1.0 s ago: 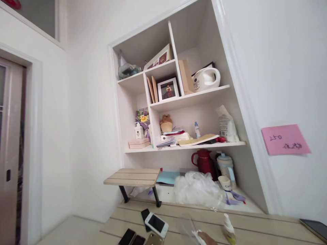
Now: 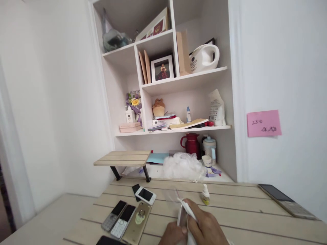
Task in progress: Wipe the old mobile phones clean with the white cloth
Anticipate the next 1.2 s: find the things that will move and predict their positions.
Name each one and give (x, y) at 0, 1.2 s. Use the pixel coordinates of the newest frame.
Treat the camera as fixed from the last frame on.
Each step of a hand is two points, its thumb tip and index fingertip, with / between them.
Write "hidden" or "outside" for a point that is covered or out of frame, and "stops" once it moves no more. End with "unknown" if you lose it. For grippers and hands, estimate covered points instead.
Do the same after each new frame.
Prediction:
white and rose-gold smartphone: (181, 216) (181, 236)
white cleaning cloth: (190, 216) (177, 231)
left hand: (185, 219)/(191, 216) (172, 208)/(182, 228)
right hand: (189, 217)/(181, 206) outside/(170, 239)

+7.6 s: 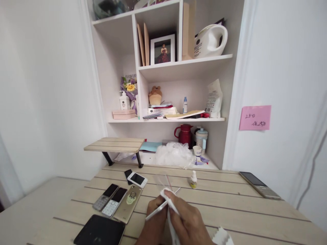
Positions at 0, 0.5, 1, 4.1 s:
white cleaning cloth: (171, 207) (168, 207) (170, 207) (161, 207)
right hand: (174, 211)/(166, 192) (173, 215)/(166, 193) (175, 211)/(168, 189) (170, 216)/(160, 206)

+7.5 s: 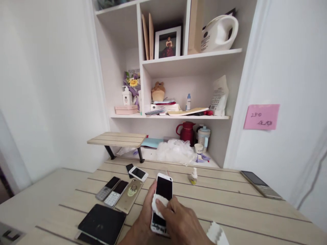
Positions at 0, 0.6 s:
white and rose-gold smartphone: (164, 205) (158, 198)
right hand: (171, 218)/(156, 201) (168, 225)/(154, 209)

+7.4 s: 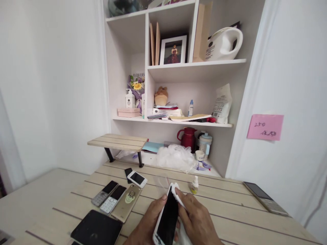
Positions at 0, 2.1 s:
white cleaning cloth: (179, 203) (186, 218)
left hand: (165, 196)/(176, 205) (169, 206)/(179, 211)
right hand: (182, 206)/(174, 190) (186, 201)/(176, 196)

